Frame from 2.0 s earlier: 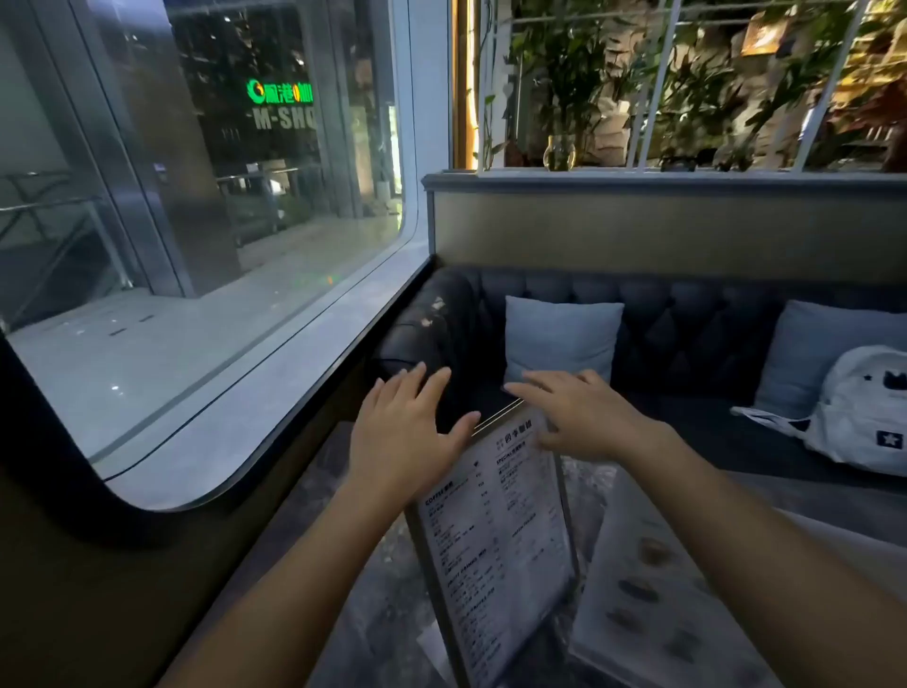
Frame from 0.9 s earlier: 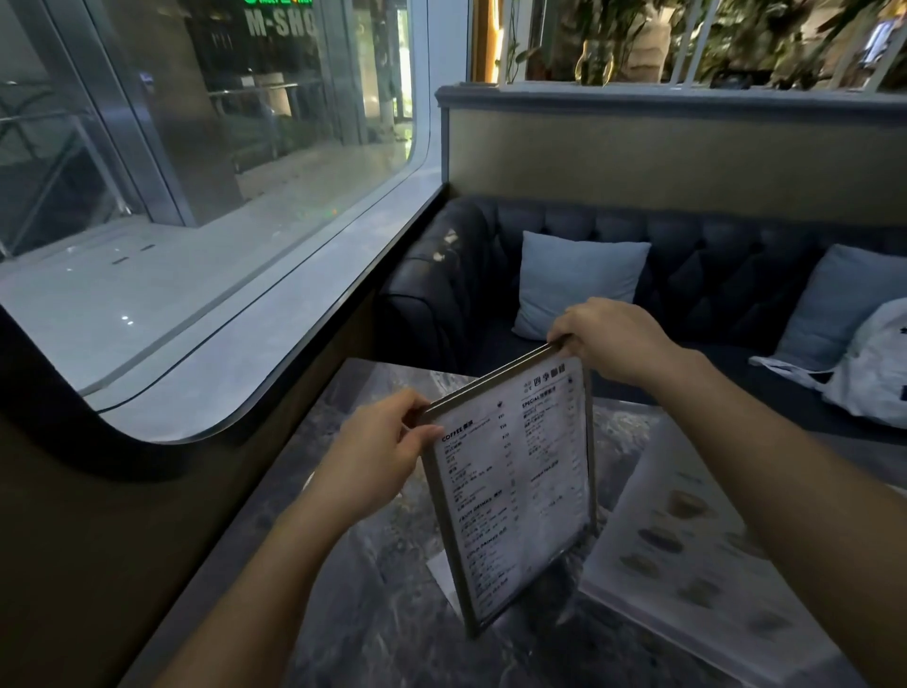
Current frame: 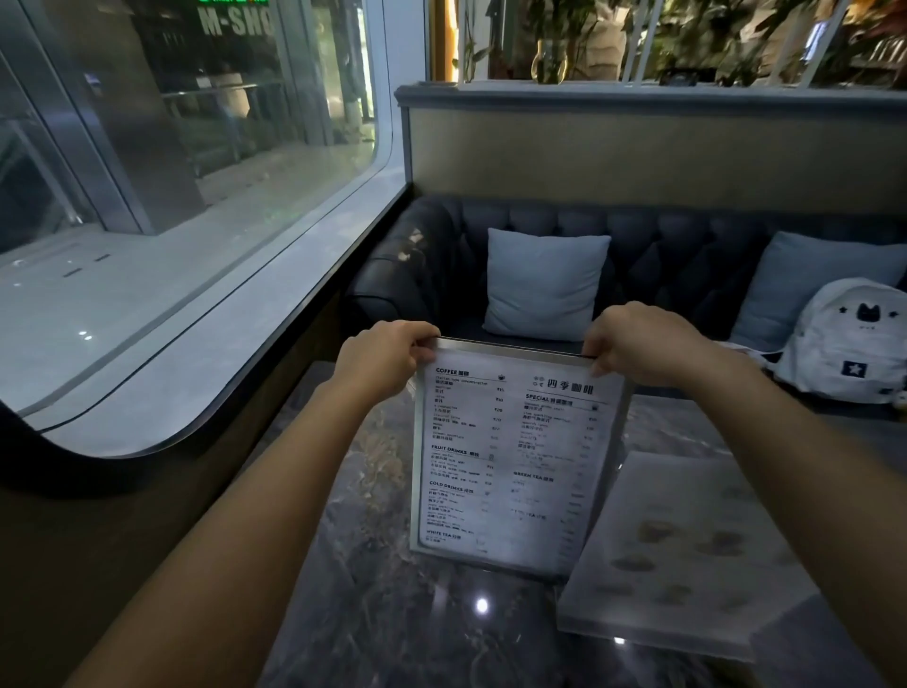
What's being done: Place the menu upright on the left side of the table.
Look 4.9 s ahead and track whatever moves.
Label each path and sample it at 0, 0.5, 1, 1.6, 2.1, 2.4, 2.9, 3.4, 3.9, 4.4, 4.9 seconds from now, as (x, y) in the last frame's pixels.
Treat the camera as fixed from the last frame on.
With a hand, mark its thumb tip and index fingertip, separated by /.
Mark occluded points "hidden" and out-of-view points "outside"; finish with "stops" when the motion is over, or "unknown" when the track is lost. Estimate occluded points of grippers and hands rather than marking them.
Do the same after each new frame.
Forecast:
metal-framed text menu: (510, 460) (511, 461) (528, 482) (528, 482) (528, 482) (528, 482) (528, 482) (508, 457) (504, 455) (487, 437) (344, 388)
left hand: (433, 343)/(439, 324) (434, 359)/(436, 323) (636, 434)/(628, 400) (658, 471)/(636, 462) (671, 483)/(653, 479) (622, 428)/(617, 428) (452, 347)/(429, 314) (441, 358)/(424, 340) (427, 395)/(438, 405) (405, 381)/(414, 395) (228, 299)/(243, 313)
right hand: (585, 369)/(583, 360) (581, 362)/(585, 354) (833, 420)/(807, 399) (885, 506)/(882, 499) (904, 509)/outside (868, 440)/(853, 433) (629, 361)/(631, 346) (607, 386)/(617, 383) (610, 387)/(620, 383) (591, 366)/(600, 363) (481, 243)/(485, 247)

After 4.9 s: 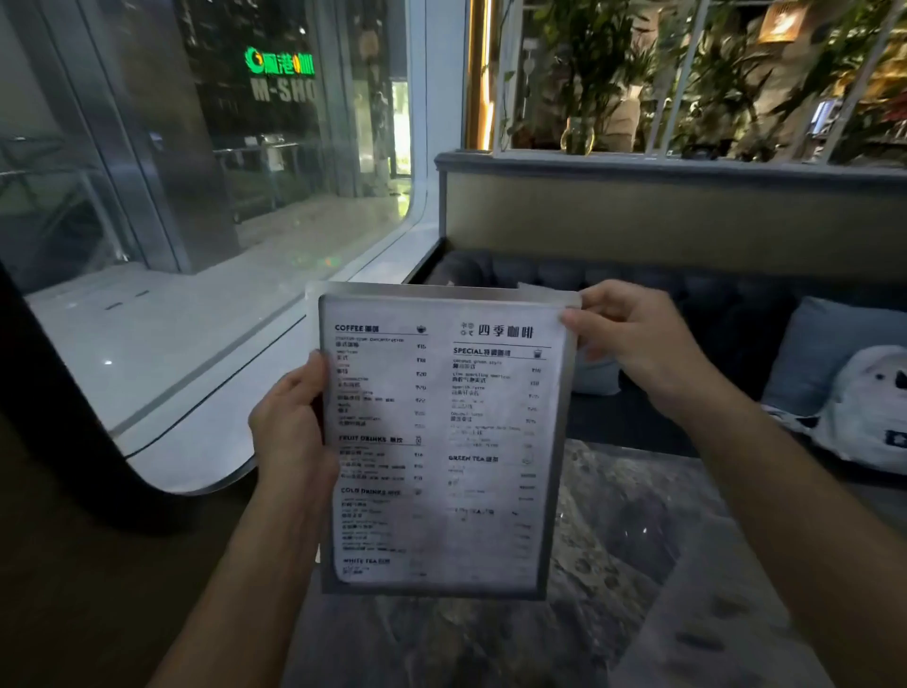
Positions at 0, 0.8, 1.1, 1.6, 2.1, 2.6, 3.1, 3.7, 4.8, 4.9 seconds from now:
metal-framed text menu: (439, 441) (282, 582) (232, 672) outside outside outside outside outside outside outside
left hand: (324, 351)/(337, 364) (120, 535)/(132, 526) (35, 671)/(52, 667) outside outside outside outside outside outside outside
right hand: (558, 312)/(560, 314) (413, 486)/(404, 479) (368, 544)/(357, 545) (329, 587)/(317, 583) (324, 613)/(318, 585) (358, 683)/(345, 665) (354, 676)/(335, 652) (277, 670)/(274, 668) (202, 663)/(202, 658) (200, 666)/(202, 660)

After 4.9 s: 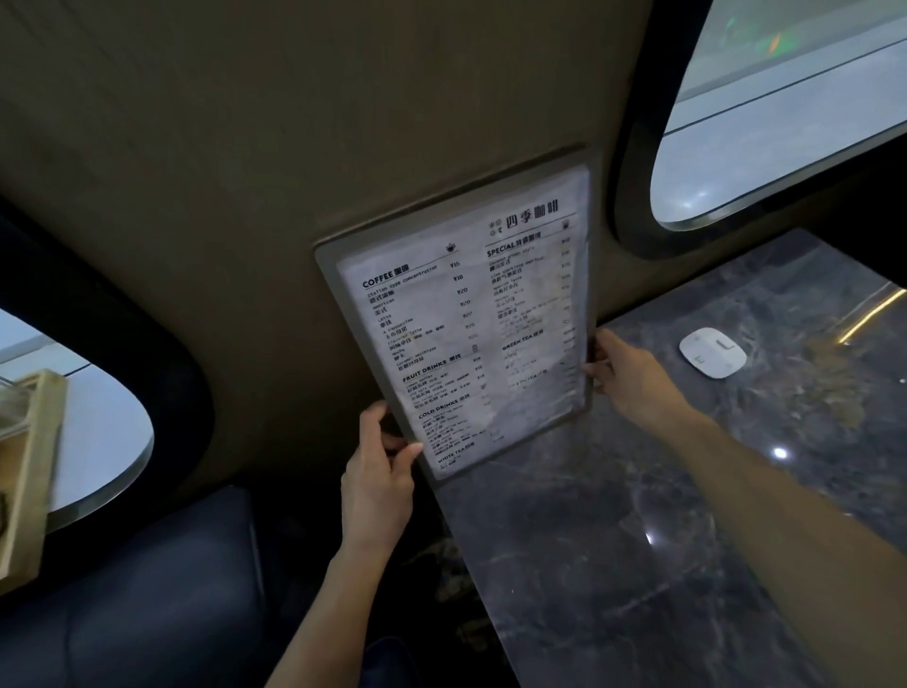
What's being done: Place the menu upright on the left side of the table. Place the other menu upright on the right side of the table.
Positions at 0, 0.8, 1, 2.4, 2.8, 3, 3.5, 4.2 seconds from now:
metal-framed text menu: (476, 323) (457, 333) stops
acrylic drink picture menu: hidden hidden hidden hidden hidden hidden outside (894, 194)
left hand: (417, 442)/(387, 400) (675, 513)/(660, 460) (800, 608)/(793, 541) outside outside (847, 455)/(872, 480) (631, 352)/(662, 334) (653, 281)/(660, 275)
right hand: (585, 361)/(586, 358) (782, 555)/(819, 491) outside outside outside outside (903, 339)/(892, 349) (814, 281)/(804, 276)

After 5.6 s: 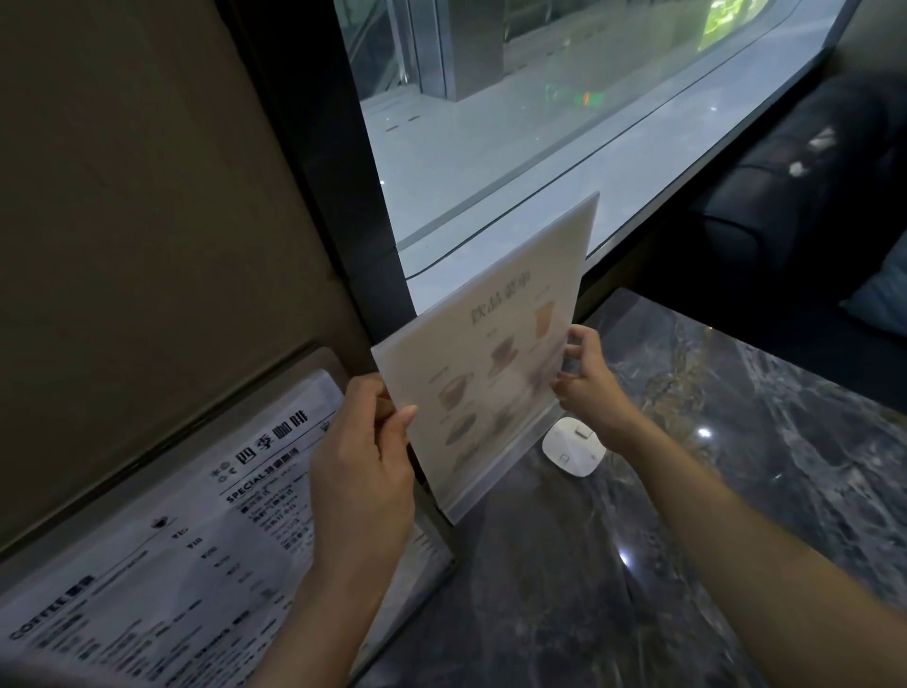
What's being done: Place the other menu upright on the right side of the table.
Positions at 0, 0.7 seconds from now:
left hand: (411, 403)/(412, 404) (420, 395)/(389, 351)

